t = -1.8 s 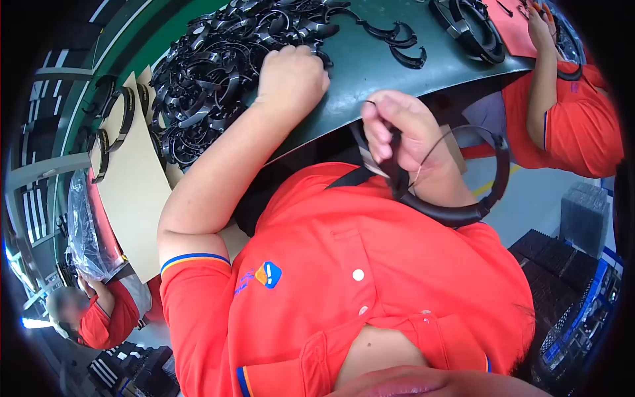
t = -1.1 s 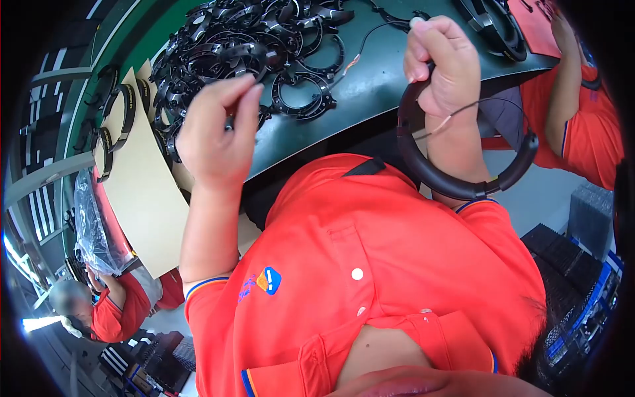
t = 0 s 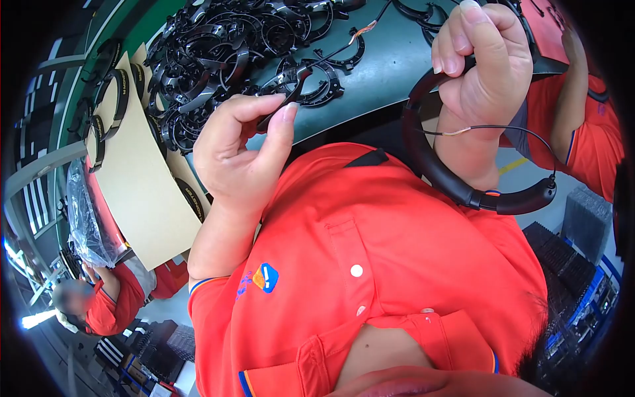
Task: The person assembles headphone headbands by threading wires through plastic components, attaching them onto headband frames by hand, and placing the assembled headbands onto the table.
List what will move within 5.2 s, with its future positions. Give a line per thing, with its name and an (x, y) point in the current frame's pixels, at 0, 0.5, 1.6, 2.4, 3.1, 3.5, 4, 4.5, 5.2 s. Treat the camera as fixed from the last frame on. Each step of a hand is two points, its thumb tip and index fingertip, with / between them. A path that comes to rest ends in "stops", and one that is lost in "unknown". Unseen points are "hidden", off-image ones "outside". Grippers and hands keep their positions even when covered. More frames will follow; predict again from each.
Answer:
black headband with wires: (466, 197) (471, 199) (427, 152) (370, 164) (346, 153) (308, 150) (293, 157) (304, 172) (313, 174)
black curved plastic yoke: (294, 84) (293, 80) (261, 41) outside outside outside outside outside outside
left hand: (289, 111)/(278, 101) (287, 108)/(276, 97) (249, 70)/(233, 60) (300, 52)/(319, 67) (319, 51)/(337, 76) (313, 59)/(330, 78) (216, 15)/outside (246, 8)/(247, 0) (237, 16)/(238, 2)
right hand: (470, 5)/(480, 27) (480, 7)/(490, 29) (319, 37)/(329, 49) outside (282, 6)/outside (262, 19)/outside (250, 19)/outside (255, 32)/(239, 17) (250, 7)/(231, 3)

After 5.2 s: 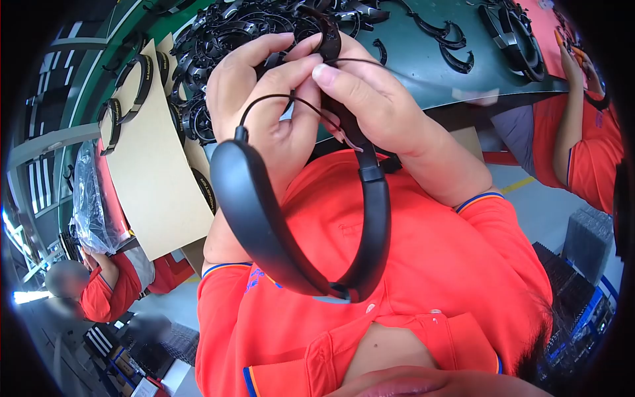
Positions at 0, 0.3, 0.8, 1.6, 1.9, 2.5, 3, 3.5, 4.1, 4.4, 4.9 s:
black headband with wires: (355, 286) (347, 288) (346, 285) (335, 283) (333, 285) (338, 285) (340, 284) (339, 285) (345, 285) stops
black curved plastic yoke: (326, 48) (328, 51) (323, 54) (313, 53) (314, 55) (328, 46) (332, 47) (320, 48) (327, 50) (324, 49) (322, 43)
left hand: (303, 75)/(309, 59) (310, 75)/(298, 64) (307, 72)/(304, 45) (317, 66)/(300, 23) (300, 61)/(283, 23) (291, 57)/(275, 10) (311, 75)/(310, 39) (316, 59)/(315, 21) (309, 52)/(311, 14) (289, 51)/(295, 17) (288, 47)/(273, 8)
right hand: (322, 72)/(296, 52) (326, 67)/(297, 59) (317, 67)/(301, 65) (315, 71)/(290, 50) (311, 70)/(282, 46) (318, 58)/(292, 66) (327, 60)/(299, 68) (319, 62)/(290, 59) (321, 67)/(288, 39) (324, 60)/(284, 47) (319, 49)/(277, 45)

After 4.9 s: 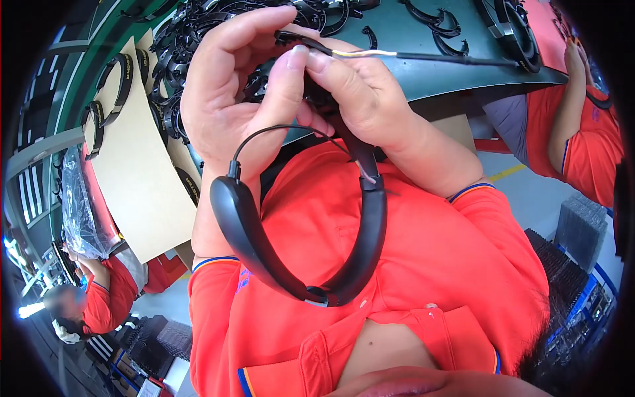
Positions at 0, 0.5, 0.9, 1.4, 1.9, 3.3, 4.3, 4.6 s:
black curved plastic yoke: (316, 48) (299, 93) (302, 97) (308, 101) (313, 103) (306, 103) (335, 71) (336, 57)
left hand: (279, 53)/(263, 11) (259, 48)/(266, 17) (263, 58)/(265, 23) (264, 53)/(273, 23) (275, 50)/(264, 34) (96, 59)/(78, 51) (313, 57)/(307, 28) (336, 67)/(325, 29)
right hand: (313, 54)/(268, 49) (305, 51)/(282, 89) (296, 60)/(274, 87) (302, 59)/(285, 95) (299, 58)/(295, 95) (305, 46)/(299, 96) (319, 84)/(299, 82) (327, 81)/(305, 74)

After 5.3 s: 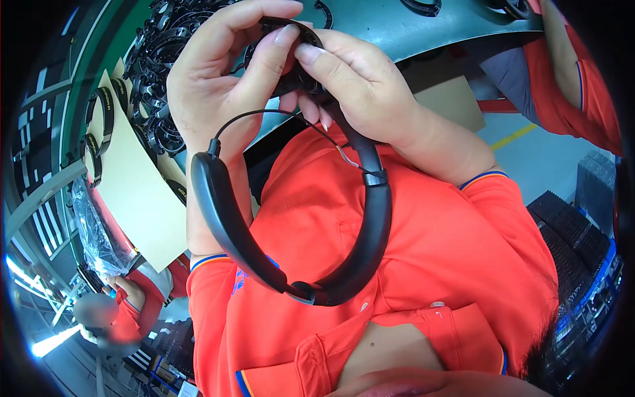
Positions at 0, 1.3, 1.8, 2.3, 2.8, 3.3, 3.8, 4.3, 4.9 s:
black headband with wires: (336, 290) (483, 202) (480, 221) (442, 259) (379, 307) (352, 331) (312, 350) (302, 331) (298, 335)
black curved plastic yoke: (310, 42) (400, 28) (402, 36) (363, 52) (340, 88) (318, 106) (323, 96) (297, 96) (284, 100)
black curved plastic cover: hidden outside outside outside (349, 69) (346, 81) (349, 80) (323, 77) (297, 87)
left hand: (275, 33)/(277, 5) outside outside (241, 55)/(242, 40) (283, 114)/(293, 90) (287, 118)/(284, 90) (266, 112)/(240, 77) (164, 142)/(120, 124) (248, 95)/(257, 63)
right hand: (304, 55)/(274, 56) (417, 11)/(389, 23) (421, 17)/(389, 29) (380, 26)/(347, 44) (338, 109)/(321, 71) (331, 98)/(312, 86) (312, 116)/(297, 88) (290, 103)/(278, 84) (278, 118)/(258, 82)

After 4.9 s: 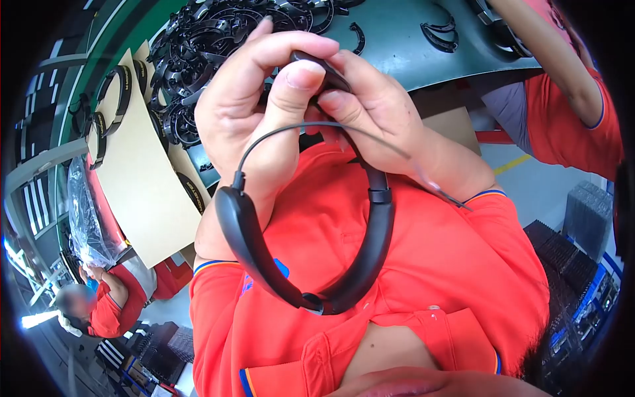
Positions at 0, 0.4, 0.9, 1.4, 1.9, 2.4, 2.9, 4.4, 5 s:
black headband with wires: (339, 298) (341, 290) (326, 281) (236, 240) outside outside hidden hidden hidden
black curved plastic yoke: (329, 81) (326, 73) (316, 83) (172, 92) hidden hidden hidden hidden hidden
black curved plastic cover: (334, 75) (332, 68) (326, 70) (178, 85) hidden hidden hidden hidden hidden
black headband with wires: (125, 94) (125, 94) (125, 94) (125, 94) (128, 90) (133, 44) (505, 213) (466, 208) (439, 208)
black curved plastic yoke: hidden hidden hidden hidden hidden hidden hidden (202, 94) (181, 125)
left hand: (308, 67)/(317, 43) (281, 53)/(301, 30) (312, 99)/(298, 63) (172, 110)/(161, 96) (122, 119)/(111, 112) (117, 115)/(107, 108) (373, 185)/(392, 177) (181, 64)/(194, 36) (163, 86)/(161, 72)
right hand: (316, 99)/(300, 65) (324, 92)/(297, 51) (325, 74)/(304, 64) (264, 120)/(253, 114) outside (190, 5)/(196, 14) (471, 25)/(411, 25) (329, 183)/(319, 193) (300, 185)/(302, 197)

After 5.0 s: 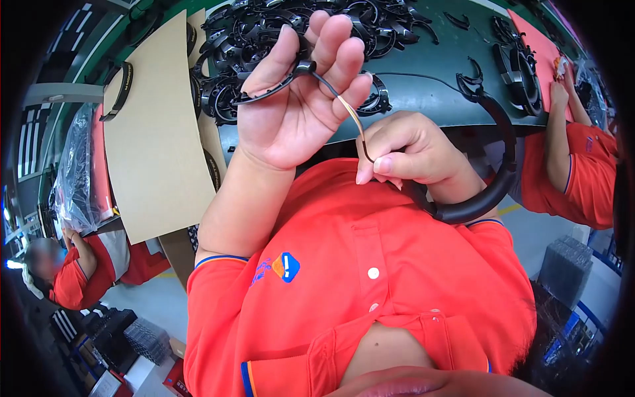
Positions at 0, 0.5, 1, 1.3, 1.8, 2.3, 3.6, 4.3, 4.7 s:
black headband with wires: (476, 206) (489, 188) (494, 181) (491, 187) (488, 185) (441, 207) (431, 228) (424, 223) (395, 246)
black curved plastic yoke: (294, 71) (320, 79) (351, 95) (346, 107) (381, 78) (438, 34) (435, 50) (421, 49) (395, 50)
left hand: (285, 30)/(317, 14) (308, 31)/(347, 21) (334, 42)/(402, 48) (340, 54)/(400, 73) (337, 32)/(396, 44) (388, 98)/(396, 119) (413, 120)/(409, 146) (385, 89)/(376, 77) (373, 53)/(380, 39)
right hand: (378, 165)/(366, 181) (383, 137)/(380, 164) (383, 127)/(376, 152) (385, 117)/(371, 132) (385, 72)/(355, 85) (454, 30)/(434, 21) (411, 61)/(427, 39) (411, 46)/(407, 28) (369, 73)/(373, 34)

